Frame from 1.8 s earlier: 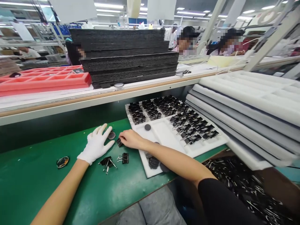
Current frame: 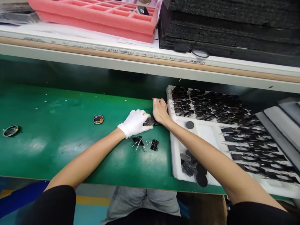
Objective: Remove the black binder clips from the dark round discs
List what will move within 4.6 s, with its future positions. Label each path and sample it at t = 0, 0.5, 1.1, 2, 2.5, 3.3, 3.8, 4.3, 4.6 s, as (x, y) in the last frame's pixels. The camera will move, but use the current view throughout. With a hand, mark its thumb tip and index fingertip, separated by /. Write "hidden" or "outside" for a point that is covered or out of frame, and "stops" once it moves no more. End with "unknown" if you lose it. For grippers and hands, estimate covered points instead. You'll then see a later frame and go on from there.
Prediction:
dark round disc assembly: (150, 121) (148, 120) (148, 121) (148, 123) (147, 124) (169, 111) (276, 184) (258, 174) (258, 173)
black binder clip: (155, 122) (155, 120) (153, 120) (154, 122) (153, 123) (177, 110) (283, 184) (264, 175) (263, 173)
left hand: (152, 127)/(148, 119) (150, 127)/(150, 116) (145, 118)/(141, 123) (148, 128)/(144, 123) (147, 129)/(143, 126) (144, 116)/(145, 111) (145, 117)/(147, 115) stops
right hand: (154, 99)/(151, 100) (156, 95)/(149, 99) (152, 125)/(150, 122) (150, 127)/(149, 123) (150, 128)/(148, 123) (173, 113)/(170, 109) (285, 189)/(275, 181) (259, 178)/(256, 174) (254, 177)/(248, 171)

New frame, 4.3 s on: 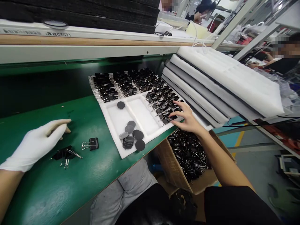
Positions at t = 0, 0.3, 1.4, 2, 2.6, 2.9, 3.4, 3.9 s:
round black and orange component: outside outside outside outside outside outside (53, 133) (70, 126)
thin dark round disc: hidden hidden hidden hidden hidden (138, 144) (142, 128) (76, 126)
left hand: (64, 127)/(70, 122) (64, 128)/(70, 123) (65, 126)/(70, 122) (66, 126)/(71, 123) (8, 153)/(33, 138) outside (60, 137)/(56, 130) (77, 129)/(72, 124)
right hand: (171, 120)/(169, 118) (168, 121)/(165, 119) (176, 117)/(174, 115) (176, 117)/(174, 117) (135, 157)/(124, 138) (137, 149)/(125, 138) (142, 132)/(139, 127) (68, 129)/(75, 122)

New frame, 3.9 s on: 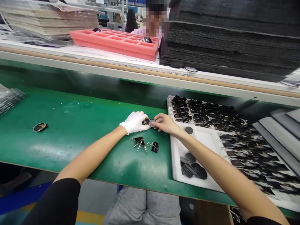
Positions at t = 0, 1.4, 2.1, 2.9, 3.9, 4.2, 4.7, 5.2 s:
thin dark round disc: (153, 124) (145, 122) (149, 125) (149, 124) (145, 119) (146, 120) (147, 122) (150, 124)
black binder clip: (155, 147) (155, 147) (155, 127) (154, 126) (141, 119) (141, 119) (142, 122) (145, 123)
black binder clip: (137, 139) (137, 139) (137, 139) (137, 139) (153, 123) (153, 124) (154, 127) (154, 127)
left hand: (150, 126)/(147, 120) (146, 125)/(151, 113) (149, 128)/(154, 115) (151, 129)/(155, 114) (146, 124)/(146, 115) (147, 125)/(145, 118) (146, 127)/(146, 120) (150, 129)/(151, 121)
right hand: (149, 123)/(153, 121) (158, 108)/(156, 108) (158, 108)/(156, 109) (158, 105)/(156, 105) (158, 125)/(153, 122) (151, 108)/(150, 106) (153, 107)/(153, 107) (156, 108)/(155, 107)

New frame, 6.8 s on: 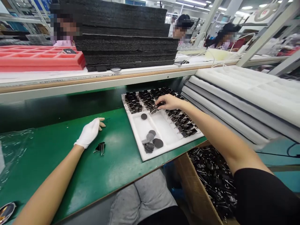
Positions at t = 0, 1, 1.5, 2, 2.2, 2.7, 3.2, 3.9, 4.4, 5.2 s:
black binder clip: (100, 148) (100, 148) (100, 148) (100, 148) (100, 148) (100, 148) (100, 148) (109, 117) (113, 122) (113, 125)
round black and orange component: (7, 212) (7, 212) (64, 165) (96, 139) (105, 131) (104, 128) stops
thin dark round disc: (144, 116) hidden hidden hidden (118, 124) (104, 122) (106, 129) stops
left hand: (98, 119)/(103, 126) (75, 141)/(85, 139) (35, 196)/(19, 195) (110, 130)/(106, 125) (114, 131)/(108, 117) (112, 131)/(106, 114) (111, 131)/(109, 118) (112, 129)/(109, 123) (107, 131)/(105, 124) (109, 130)/(105, 127)
right hand: (158, 109)/(155, 106) (146, 122)/(142, 123) unknown

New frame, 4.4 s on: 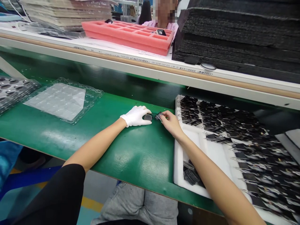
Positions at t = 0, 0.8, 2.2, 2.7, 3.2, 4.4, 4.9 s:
black binder clip: (159, 117) (157, 119) (153, 115) (153, 118) (153, 121) stops
left hand: (150, 122)/(150, 114) (152, 122)/(148, 116) (153, 121)/(158, 111) unknown
right hand: (160, 115)/(160, 116) (154, 102)/(157, 102) (251, 177)/(245, 164) outside outside outside outside

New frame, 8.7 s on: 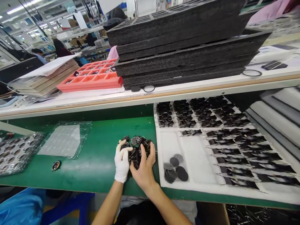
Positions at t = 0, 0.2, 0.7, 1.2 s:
handful of black binder clips: (137, 151) (136, 152) (136, 153) (144, 161)
left hand: (125, 149)/(131, 150) (122, 150)/(127, 145) (119, 147)/(114, 137) (148, 148)/(150, 144)
right hand: (136, 160)/(141, 144) (136, 164)/(141, 147) (138, 168)/(144, 155) (139, 168)/(148, 164)

